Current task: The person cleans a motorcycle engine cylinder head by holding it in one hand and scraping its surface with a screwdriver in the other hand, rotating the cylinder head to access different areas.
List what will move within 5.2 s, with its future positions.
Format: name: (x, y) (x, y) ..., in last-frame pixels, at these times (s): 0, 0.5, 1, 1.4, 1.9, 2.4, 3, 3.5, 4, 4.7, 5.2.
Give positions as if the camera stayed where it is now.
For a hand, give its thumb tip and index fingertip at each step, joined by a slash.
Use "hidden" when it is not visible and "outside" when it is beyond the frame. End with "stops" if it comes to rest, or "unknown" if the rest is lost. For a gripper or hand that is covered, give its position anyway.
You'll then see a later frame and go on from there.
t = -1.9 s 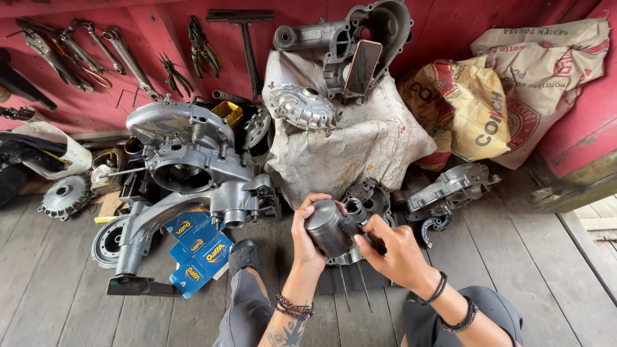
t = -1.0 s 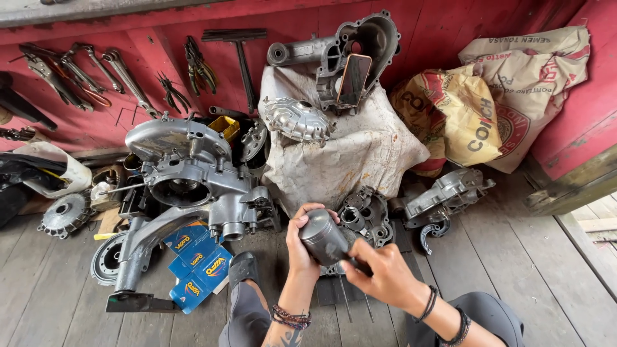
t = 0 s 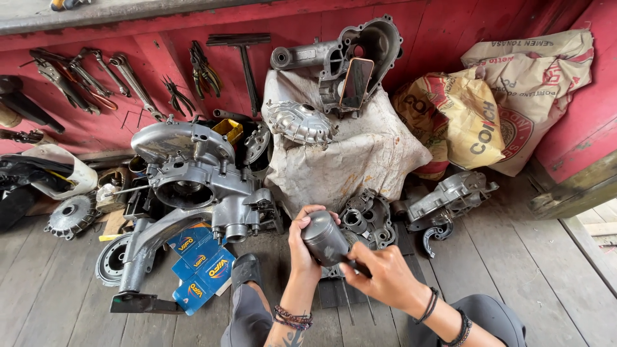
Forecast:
dark-handled scraping tool: (351, 263) (357, 250) (359, 246) (359, 245) (356, 256) (352, 260) (357, 245) stops
right hand: (346, 265)/(353, 259) (352, 254)/(359, 250) (355, 250)/(362, 245) (354, 249)/(363, 245) (349, 257)/(357, 253) (348, 260)/(354, 256) (353, 248)/(361, 243) stops

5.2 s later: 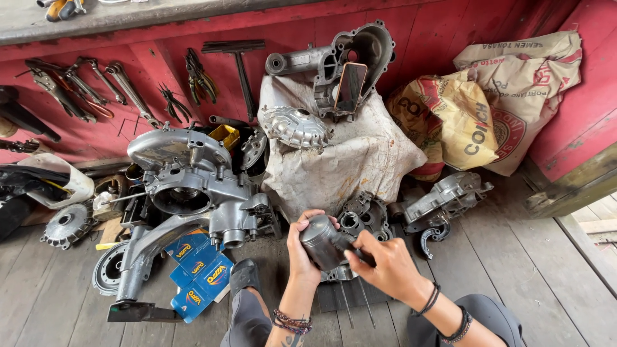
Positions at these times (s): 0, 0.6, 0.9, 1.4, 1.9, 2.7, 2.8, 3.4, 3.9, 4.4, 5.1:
dark-handled scraping tool: (356, 252) (341, 271) (356, 249) (353, 261) (346, 265) (347, 265) (353, 259) (355, 250) (358, 245) (361, 242) (354, 264)
left hand: (304, 224)/(319, 213) (304, 224)/(319, 212) (305, 224)/(320, 213) (304, 223)/(319, 212) (304, 224)/(319, 212) (303, 224)/(319, 213) (304, 225)/(319, 214) (303, 224)/(319, 214) (306, 223)/(324, 214) (306, 221)/(325, 210) (332, 230)/(333, 208)
right hand: (350, 254)/(357, 249) (341, 275)/(347, 266) (352, 253)/(359, 247) (347, 261)/(355, 258) (344, 268)/(350, 263) (344, 268)/(351, 264) (347, 261)/(354, 256) (350, 254)/(357, 249) (354, 249)/(361, 245) (356, 245)/(363, 241) (351, 267)/(360, 264)

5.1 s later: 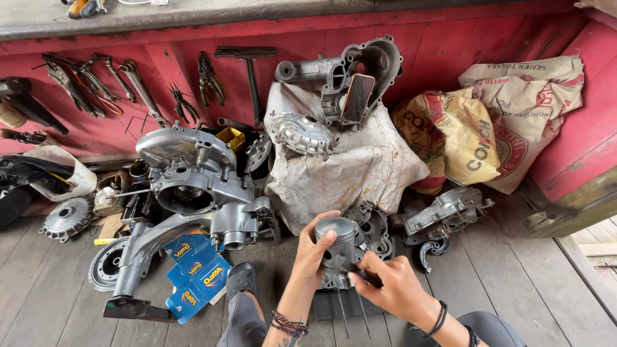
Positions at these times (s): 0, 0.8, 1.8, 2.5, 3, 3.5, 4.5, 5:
gray metal piston: (336, 242) (328, 245) (328, 240) stops
dark-handled scraping tool: (358, 271) (352, 274) (358, 263) (349, 266) (346, 269) (356, 261) (360, 252) (350, 265)
left hand: (337, 236)/(339, 214) (328, 234)/(335, 216) (334, 237)/(333, 214) (335, 237)/(333, 213) (332, 236)/(330, 213) (331, 235)/(328, 211) (325, 234)/(328, 211) (324, 233)/(326, 211)
right hand: (355, 274)/(364, 271) (349, 276)/(357, 274) (352, 268)/(360, 264) (347, 272)/(357, 270) (344, 274)/(352, 268) (350, 268)/(358, 262) (357, 258)/(363, 255) (346, 272)/(355, 267)

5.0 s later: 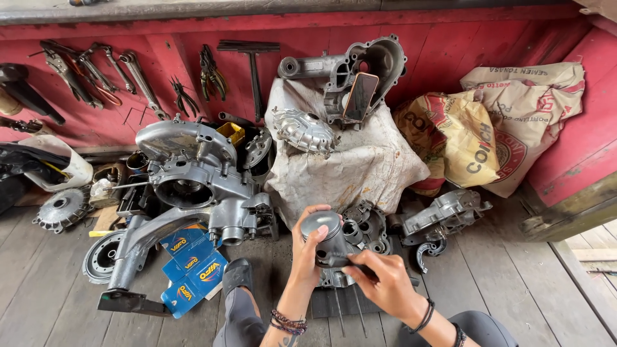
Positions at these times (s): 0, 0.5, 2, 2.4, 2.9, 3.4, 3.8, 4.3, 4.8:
left hand: (325, 231)/(328, 209) (326, 231)/(329, 208) (317, 230)/(325, 209) (314, 229)/(323, 208) stops

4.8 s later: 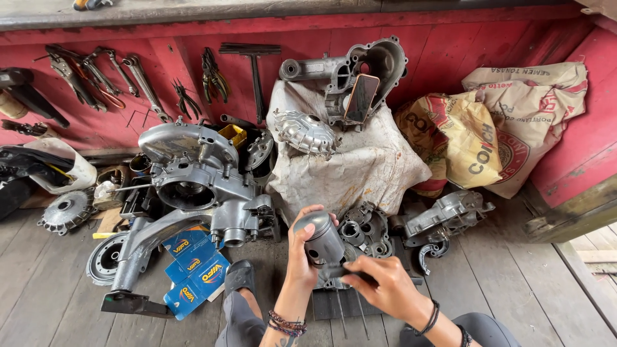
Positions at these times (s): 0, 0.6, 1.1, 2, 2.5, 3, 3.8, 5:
dark-handled scraping tool: (346, 272) (347, 272) (353, 263) (354, 263) (350, 267) (354, 265) (356, 264) (363, 257)
left hand: (311, 229)/(321, 208) (314, 229)/(324, 209) (324, 231)/(328, 210) (319, 231)/(326, 210) stops
right hand: (346, 279)/(352, 272) (346, 279)/(353, 271) (349, 270)/(356, 264) (351, 270)/(358, 265) (349, 274)/(356, 269) (350, 271)/(357, 266) (351, 272)/(359, 268) (357, 262)/(363, 259)

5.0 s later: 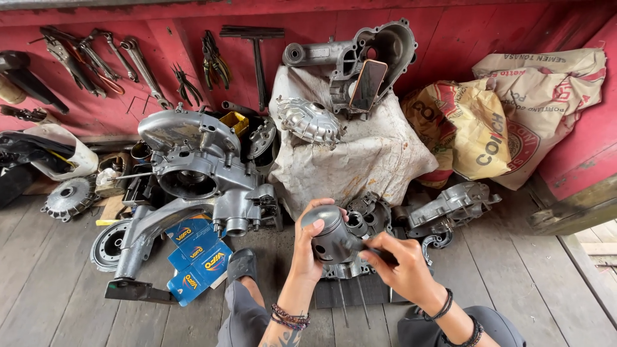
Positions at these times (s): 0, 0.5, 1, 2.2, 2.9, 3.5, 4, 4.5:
dark-handled scraping tool: (369, 250) (362, 260) (368, 256) (368, 257) (361, 267) (372, 250) (374, 247) (370, 255)
right hand: (362, 255)/(369, 252) (357, 268)/(364, 262) (358, 263)/(363, 258) (359, 264)/(365, 260) (356, 275)/(360, 266) (361, 257)/(369, 254) (365, 253)/(371, 250) (361, 262)/(365, 258)

